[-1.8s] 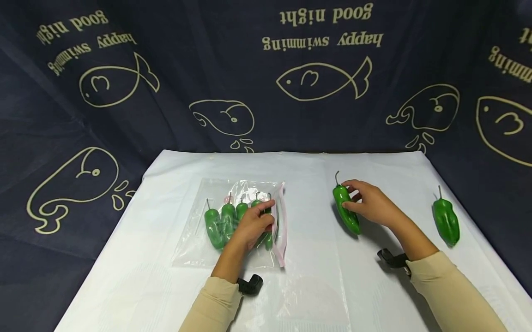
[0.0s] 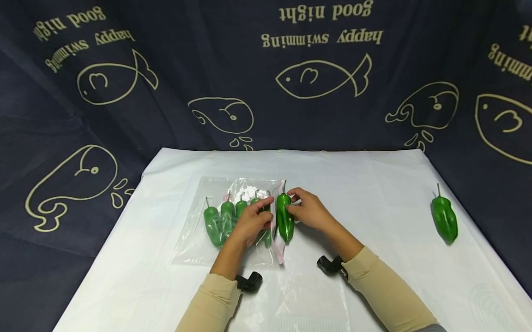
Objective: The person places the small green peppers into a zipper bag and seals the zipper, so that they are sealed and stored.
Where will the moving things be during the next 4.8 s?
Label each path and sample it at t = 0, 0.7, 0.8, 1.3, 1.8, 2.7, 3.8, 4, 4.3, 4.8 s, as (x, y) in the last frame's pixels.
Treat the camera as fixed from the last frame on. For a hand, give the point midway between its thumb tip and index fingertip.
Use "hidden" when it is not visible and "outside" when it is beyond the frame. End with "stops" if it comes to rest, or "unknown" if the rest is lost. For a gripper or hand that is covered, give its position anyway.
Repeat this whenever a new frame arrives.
green pepper: (284, 218) (281, 220) (282, 221) (281, 222) (278, 222) (267, 223) stops
right hand: (287, 201) (284, 207) (284, 208) (282, 208) (282, 210) (288, 207) (372, 200) (388, 199) (409, 200) (446, 203)

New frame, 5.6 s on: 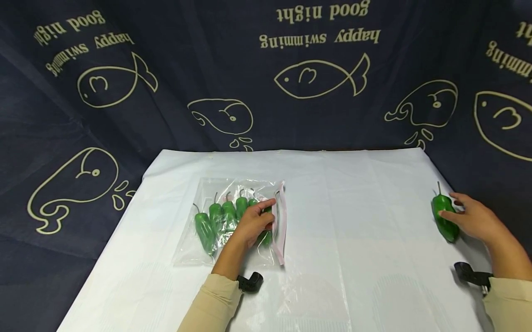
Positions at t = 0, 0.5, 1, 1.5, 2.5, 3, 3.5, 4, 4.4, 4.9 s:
green pepper: (445, 218) (444, 217) (433, 213) (417, 207) (372, 207) (345, 209) (323, 210) (307, 211) (297, 212) (289, 214)
right hand: (452, 203) (450, 205) (440, 202) (420, 198) (377, 195) (349, 196) (326, 198) (308, 199) (299, 200) (289, 203)

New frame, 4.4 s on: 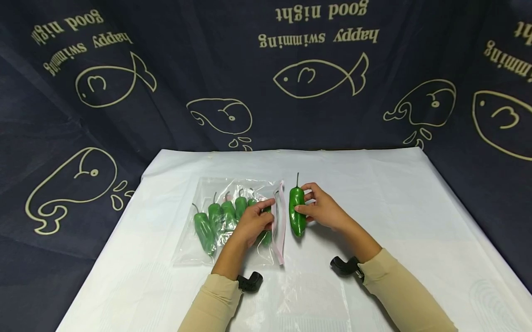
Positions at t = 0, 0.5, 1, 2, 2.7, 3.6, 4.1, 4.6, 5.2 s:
green pepper: (297, 211) (288, 214) (284, 217) (279, 221) (278, 222) stops
right hand: (298, 199) (288, 202) (286, 204) (280, 209) (281, 208) (282, 208) (285, 206) (296, 199) (300, 190)

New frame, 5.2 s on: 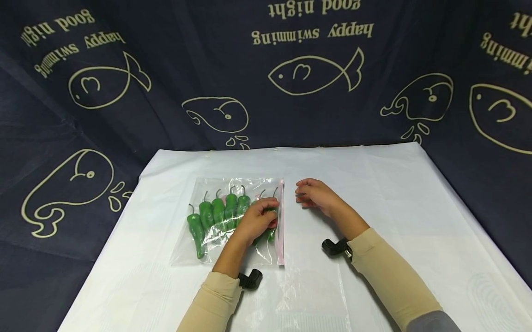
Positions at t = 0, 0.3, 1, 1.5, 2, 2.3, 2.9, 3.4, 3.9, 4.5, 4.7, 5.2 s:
left hand: (278, 211) (278, 211) (280, 212) (283, 215) (282, 198) (277, 175) stops
right hand: (297, 188) (291, 183) (282, 184) stops

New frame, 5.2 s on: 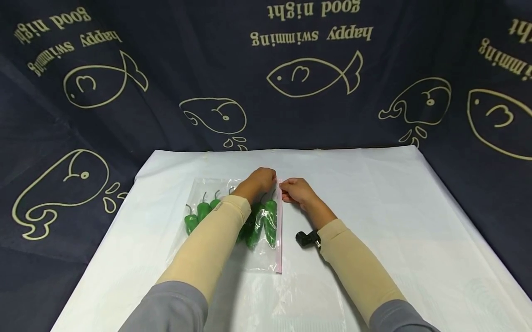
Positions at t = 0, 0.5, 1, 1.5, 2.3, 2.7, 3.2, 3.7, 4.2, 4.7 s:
right hand: (280, 187) (280, 188) (280, 192) (280, 198) (278, 204) (279, 207) (278, 210) (278, 214) (279, 218) (279, 222)

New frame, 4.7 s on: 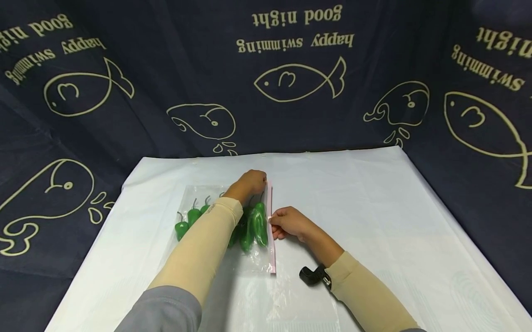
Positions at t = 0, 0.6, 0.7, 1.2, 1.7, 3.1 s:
right hand: (270, 225) (272, 232) (272, 233) (272, 241) (275, 246) (281, 271)

